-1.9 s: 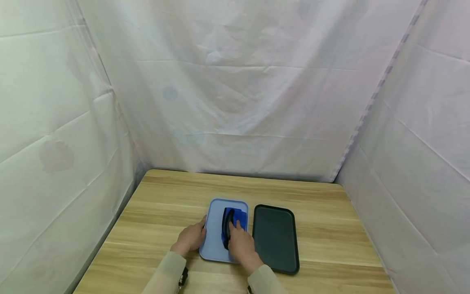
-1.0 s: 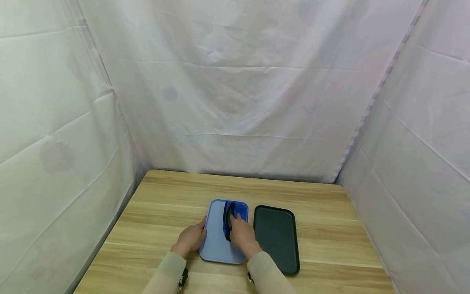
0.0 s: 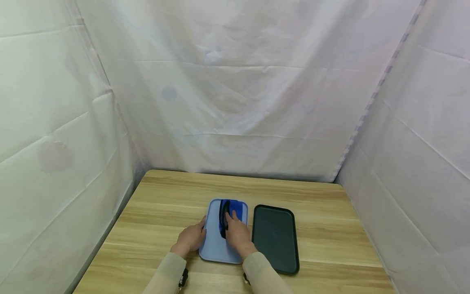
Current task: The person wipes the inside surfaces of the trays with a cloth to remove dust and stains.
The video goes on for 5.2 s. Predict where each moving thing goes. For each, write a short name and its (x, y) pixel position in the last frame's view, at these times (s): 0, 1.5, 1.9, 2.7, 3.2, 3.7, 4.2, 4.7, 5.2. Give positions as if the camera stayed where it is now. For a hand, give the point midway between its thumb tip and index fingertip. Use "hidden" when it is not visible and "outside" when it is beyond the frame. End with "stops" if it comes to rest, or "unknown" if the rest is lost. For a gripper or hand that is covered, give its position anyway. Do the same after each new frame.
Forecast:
folded blue cloth with black trim: (231, 216) (219, 216) (218, 217) (217, 227) (216, 231) (216, 232) (217, 233) (219, 233) (223, 234)
right hand: (225, 223) (212, 222) (212, 225) (210, 235) (209, 240) (210, 241) (212, 242) (215, 242) (218, 243)

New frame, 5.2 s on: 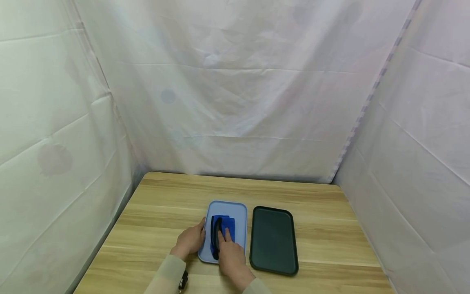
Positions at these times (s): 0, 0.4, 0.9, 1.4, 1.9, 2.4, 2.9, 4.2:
folded blue cloth with black trim: (222, 235) (226, 235) (228, 236) (230, 235) (231, 231) (232, 227) (232, 225) (234, 218)
right hand: (218, 244) (221, 244) (224, 244) (226, 243) (227, 238) (229, 234) (229, 231) (229, 223)

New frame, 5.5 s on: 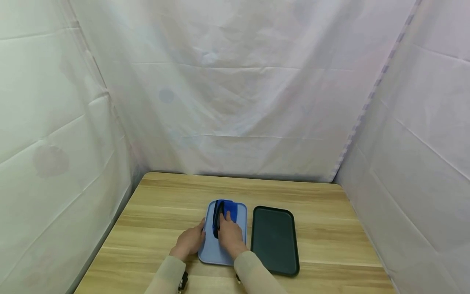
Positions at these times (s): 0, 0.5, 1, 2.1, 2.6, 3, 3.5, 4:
folded blue cloth with black trim: (225, 217) (222, 217) (221, 217) (217, 222) (217, 225) (217, 228) (218, 228) (221, 229)
right hand: (219, 223) (216, 223) (212, 224) (210, 228) (209, 231) (209, 234) (213, 238) (216, 239)

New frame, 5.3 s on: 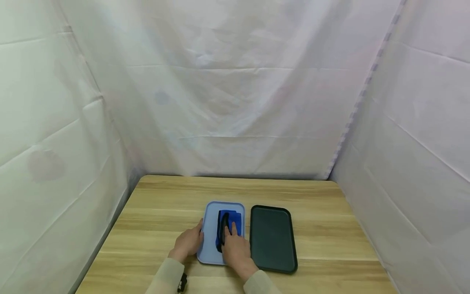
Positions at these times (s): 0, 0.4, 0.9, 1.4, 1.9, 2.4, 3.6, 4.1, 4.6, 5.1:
folded blue cloth with black trim: (229, 229) (229, 230) (230, 228) (241, 225) (261, 224) (271, 225) (279, 224) (278, 223) (277, 221) (273, 220)
left hand: (201, 228) (202, 227) (198, 229) (215, 231) (243, 238) (250, 244) (256, 248) stops
right hand: (223, 238) (224, 237) (227, 234) (240, 231) (259, 232) (270, 232) (274, 224) (273, 222) (271, 222) (268, 222)

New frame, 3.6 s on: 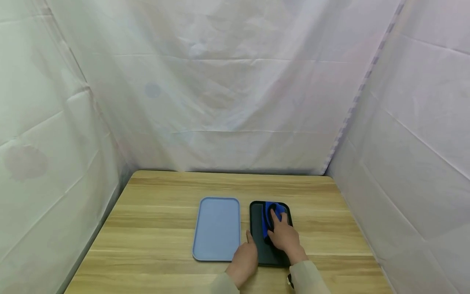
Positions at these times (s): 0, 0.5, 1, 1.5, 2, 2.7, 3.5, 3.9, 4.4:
folded blue cloth with black trim: (275, 220) (274, 220) (273, 218) (269, 217) (264, 217) (264, 218) (265, 226) (265, 229) (266, 232)
right hand: (269, 221) (269, 219) (267, 219) (264, 219) (259, 219) (259, 221) (259, 230) (259, 235) (259, 238)

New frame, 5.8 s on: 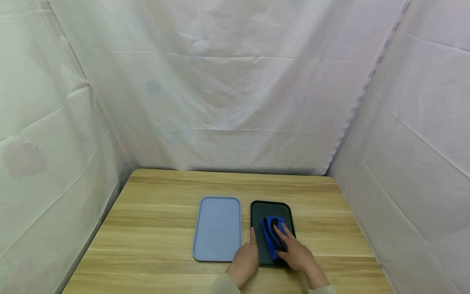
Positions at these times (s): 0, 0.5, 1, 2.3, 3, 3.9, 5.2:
folded blue cloth with black trim: (275, 238) (279, 238) (280, 237) (278, 225) (278, 220) (276, 218) (266, 217)
right hand: (274, 241) (278, 241) (278, 240) (278, 227) (276, 221) (269, 219) (259, 219)

